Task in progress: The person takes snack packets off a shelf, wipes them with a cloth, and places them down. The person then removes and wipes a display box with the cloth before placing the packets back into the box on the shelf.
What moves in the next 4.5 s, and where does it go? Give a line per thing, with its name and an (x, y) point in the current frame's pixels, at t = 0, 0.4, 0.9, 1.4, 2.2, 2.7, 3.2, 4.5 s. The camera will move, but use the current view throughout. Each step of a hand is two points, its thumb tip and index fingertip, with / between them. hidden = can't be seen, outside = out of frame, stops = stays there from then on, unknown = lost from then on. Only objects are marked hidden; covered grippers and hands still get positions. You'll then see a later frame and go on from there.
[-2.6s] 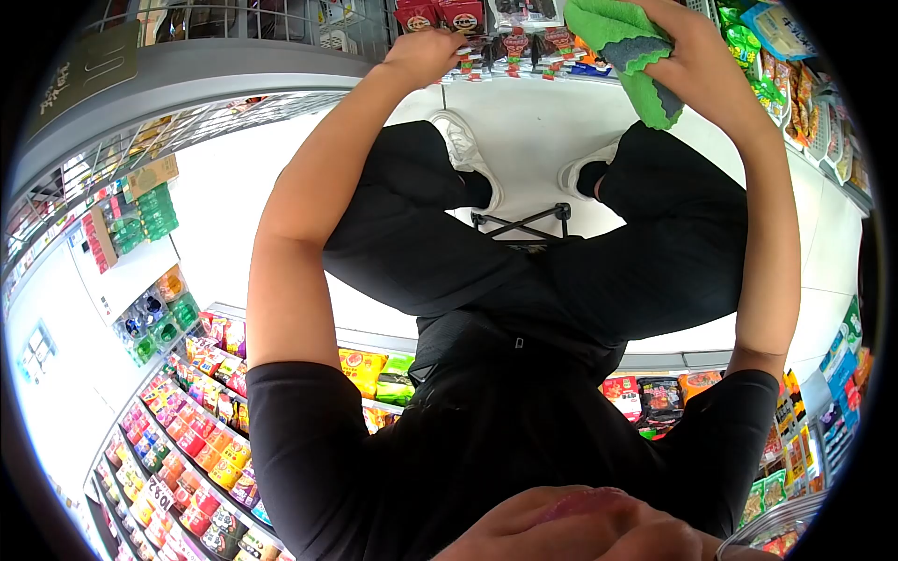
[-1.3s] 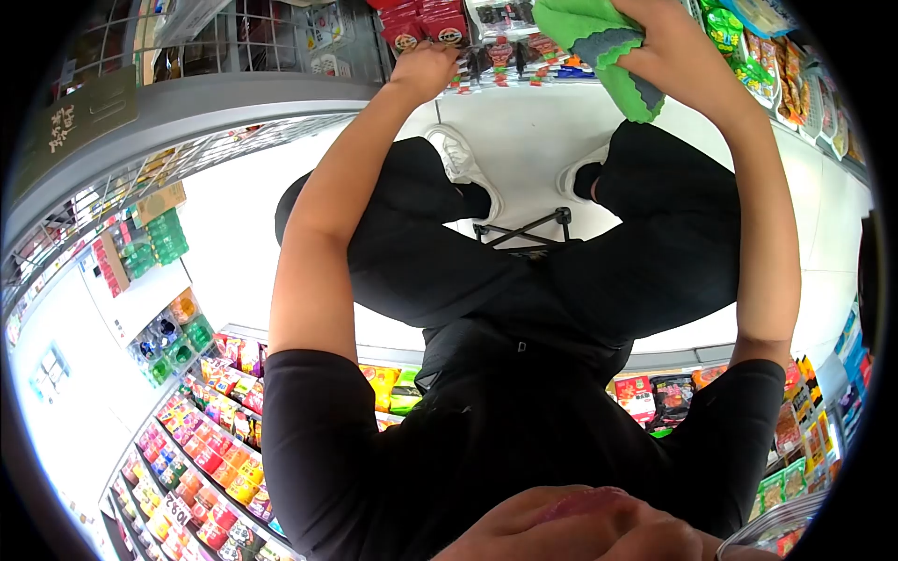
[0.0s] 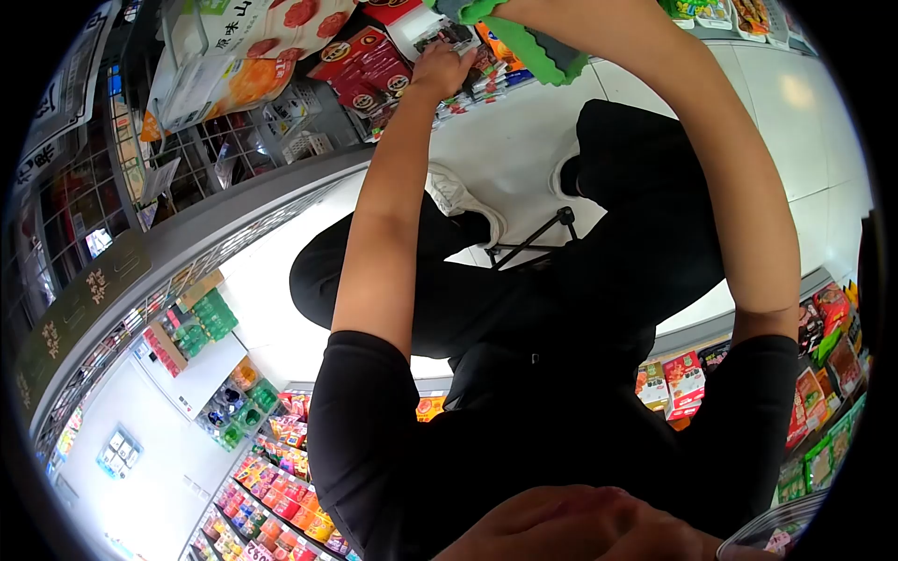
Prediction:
green and grey cleaning cloth: (533, 42) (534, 44) (539, 47) (509, 32) (466, 48) (469, 87) (463, 59) (482, 89)
clear snack packet with red and green label: (452, 38) (451, 36) (426, 20) (358, 72) (410, 72) (420, 120) (419, 110) (432, 125)
left hand: (475, 56)/(456, 56) (473, 54)/(458, 57) (403, 28)/(418, 21) (272, 110)/(310, 76) (328, 116)/(343, 79) (416, 137)/(426, 117) (408, 123)/(417, 93) (425, 143)/(426, 91)
right hand: outside outside outside (503, 18)/outside (437, 37)/(443, 15) (439, 84)/(435, 45) (461, 61)/(427, 16) (487, 81)/(439, 47)

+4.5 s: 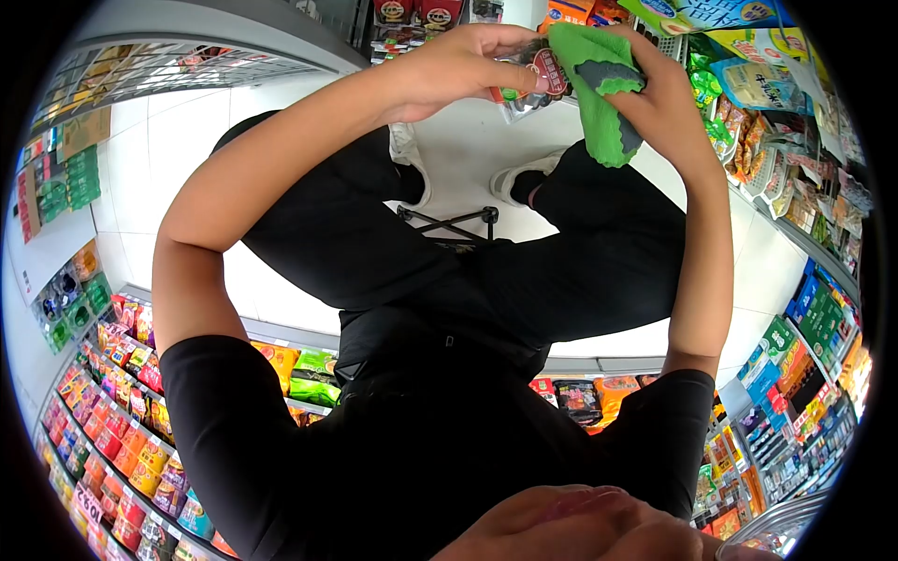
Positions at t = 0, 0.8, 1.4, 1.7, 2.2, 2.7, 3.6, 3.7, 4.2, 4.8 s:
green and grey cleaning cloth: (600, 87) (599, 70) (593, 68) (593, 78) (596, 75) (578, 91) (564, 100) (578, 90) (561, 96) (549, 100)
clear snack packet with red and green label: (537, 76) (547, 80) (551, 94) (549, 92) (547, 74) (542, 43) (524, 56) (526, 61) (524, 41) (521, 38)
left hand: (553, 87)/(554, 48) (547, 77)/(560, 53) (541, 77)/(561, 57) (539, 73)/(556, 48) (538, 66)/(558, 45) (523, 38)/(538, 32) (514, 44)/(531, 45) (516, 41)/(530, 42) (517, 43)/(528, 26) (515, 37)/(530, 18)
right hand: (612, 86)/(600, 35) (615, 80)/(601, 23) (620, 85)/(598, 31) (619, 92)/(597, 37) (623, 93)/(601, 40) (606, 106)/(570, 51) (594, 111)/(555, 61) (602, 106)/(569, 56) (596, 119)/(549, 63) (582, 112)/(537, 59)

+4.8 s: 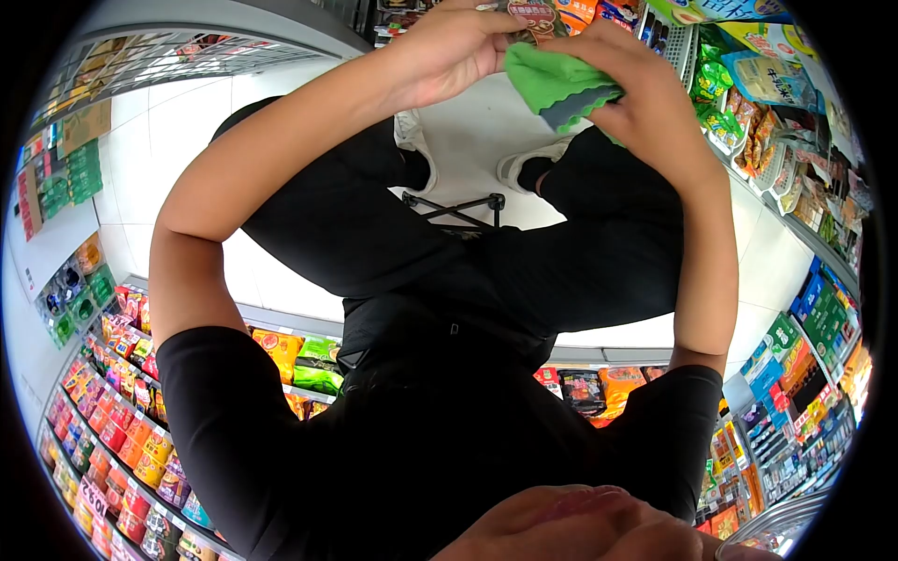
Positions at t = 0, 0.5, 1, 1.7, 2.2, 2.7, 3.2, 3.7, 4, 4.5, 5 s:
green and grey cleaning cloth: (560, 84) (600, 76) (610, 79) (593, 64) (596, 61) (615, 53) (592, 61) (605, 55) (588, 68) (579, 64) (549, 87)
clear snack packet with red and green label: (530, 21) (534, 22) (526, 24) (522, 52) (525, 54) (541, 57) (536, 71) (541, 64) (532, 69) (526, 61) (538, 35)
left hand: (524, 20)/(540, 0) (528, 19)/outside (515, 8)/(536, 1) (535, 5)/(573, 34) (534, 1)/(572, 25) (544, 11)/(584, 35) (542, 17)/(580, 41) (538, 13)/(578, 37) (537, 9)/(578, 37) outside/(578, 29) (524, 13)/(558, 35)
right hand: (594, 98)/(548, 42) (629, 91)/(592, 37) (632, 88)/(606, 32) (626, 88)/(588, 26) (617, 77)/(597, 22) (627, 72)/(610, 10) (618, 80)/(594, 18) (621, 71)/(599, 15) (609, 83)/(588, 31) (608, 77)/(575, 27) (574, 100)/(537, 48)

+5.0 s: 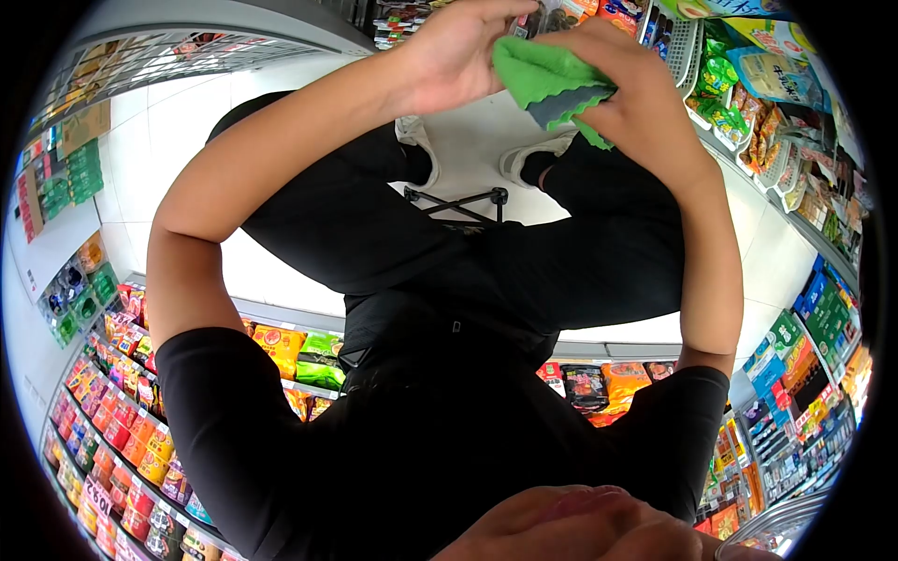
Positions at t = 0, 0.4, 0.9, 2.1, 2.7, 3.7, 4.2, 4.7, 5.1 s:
green and grey cleaning cloth: (551, 81) (550, 91) (565, 95) (626, 63) (642, 56) (661, 52) (654, 49) (654, 51) (669, 53)
clear snack packet with red and green label: (540, 28) (542, 34) (537, 38) (539, 128) (487, 13) (505, 31) (500, 28) (497, 29) (493, 25)
left hand: (525, 5)/(560, 28) (532, 13)/(567, 33) (525, 9)/(564, 27) (532, 147)/(548, 135) (477, 23)/(477, 6) (489, 44)/(499, 28) (492, 48)/(497, 24) (493, 49)/(497, 26) (500, 24)/(500, 12)
right hand: (577, 95)/(539, 41) (564, 103)/(533, 58) (590, 100)/(553, 55) (655, 77)/(624, 21) (665, 68)/(646, 16) (666, 50)/(667, 12) (658, 47)/(661, 11) (656, 52)/(660, 11) (679, 54)/(681, 26)

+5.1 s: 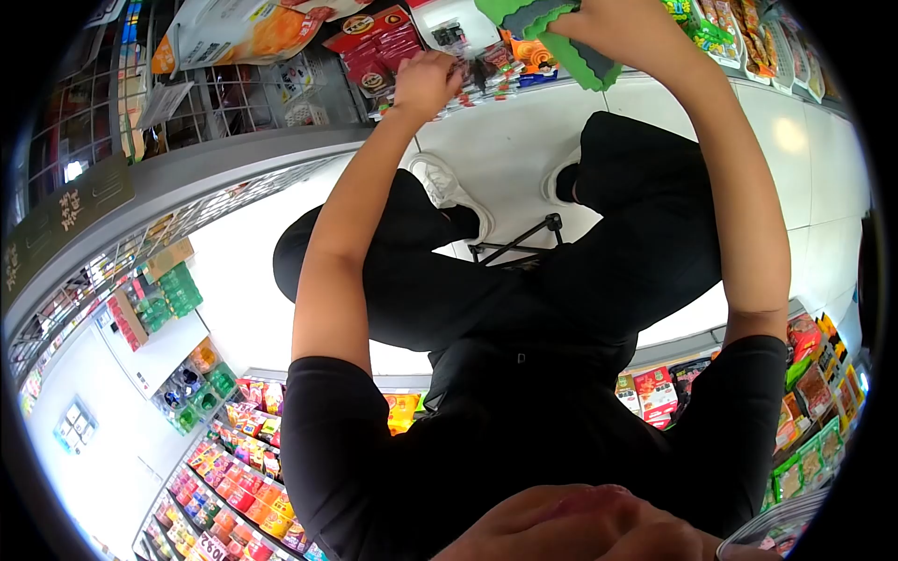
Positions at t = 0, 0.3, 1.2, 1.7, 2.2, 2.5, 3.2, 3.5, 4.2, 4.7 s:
green and grey cleaning cloth: (547, 28) (545, 22) outside (561, 4) (563, 14) (553, 23) (555, 26) (549, 18) (528, 58) (524, 65)
clear snack packet with red label: (448, 34) hidden hidden (451, 19) (406, 41) (384, 81) (398, 83) (320, 75) (364, 161) (381, 167)
left hand: (459, 75)/(454, 63) (455, 44)/(455, 35) (457, 33)/(455, 26) (445, 14)/(449, 11) (405, 14)/(403, 14) (395, 59)/(394, 48) (403, 41)/(398, 29) (296, 23)/(311, 8) (450, 83)/(462, 76) (474, 101)/(467, 79)
right hand: (554, 22)/outside (555, 19)/outside outside (569, 2)/outside (571, 10)/outside (567, 24)/(560, 4) (565, 24)/(545, 1) (565, 16)/outside (543, 58)/(501, 23) (535, 70)/(489, 34)

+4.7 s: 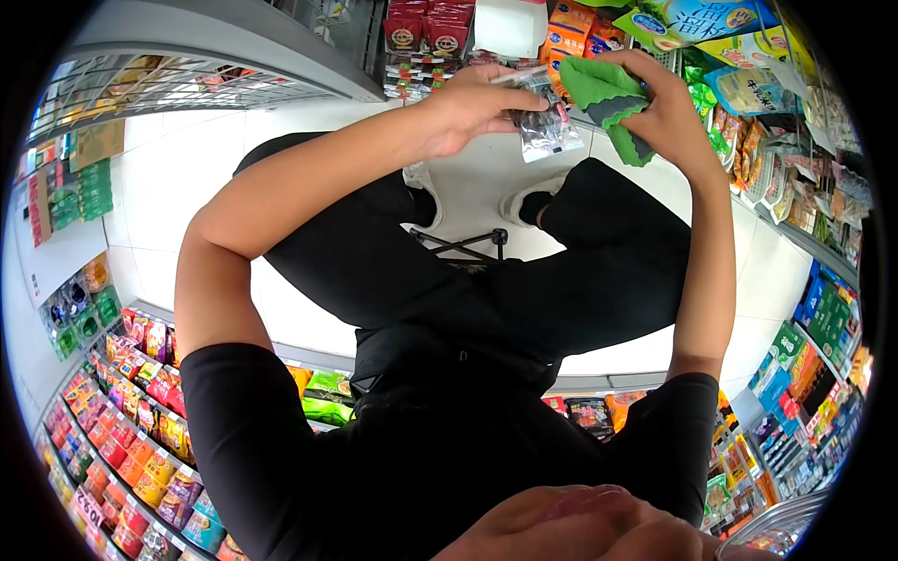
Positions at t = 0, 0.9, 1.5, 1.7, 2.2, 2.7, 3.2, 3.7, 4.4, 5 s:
green and grey cleaning cloth: (609, 102) (582, 122) (576, 135) (576, 136) (580, 135) (554, 149) (554, 154) (587, 142) (571, 94) (583, 99)
clear snack packet with red label: (542, 118) (529, 135) (547, 172) (542, 170) (531, 123) (532, 103) (535, 99) (507, 84) (526, 112) (524, 121)
left hand: (548, 105)/(537, 82) (545, 124)/(551, 119) (548, 170)/(563, 148) (545, 153)/(563, 135) (522, 105)/(538, 109) (524, 97)/(539, 104) (525, 90)/(538, 96) (488, 63)/(506, 71) (522, 68)/(559, 90) (531, 80)/(556, 104)
right hand: (614, 111)/(599, 65) (595, 127)/(577, 88) (589, 138)/(566, 101) (591, 137)/(568, 100) (589, 139)/(576, 106) (567, 151)/(551, 119) (568, 158)/(546, 128) (601, 143)/(577, 108) (590, 104)/(571, 57) (600, 109)/(578, 68)

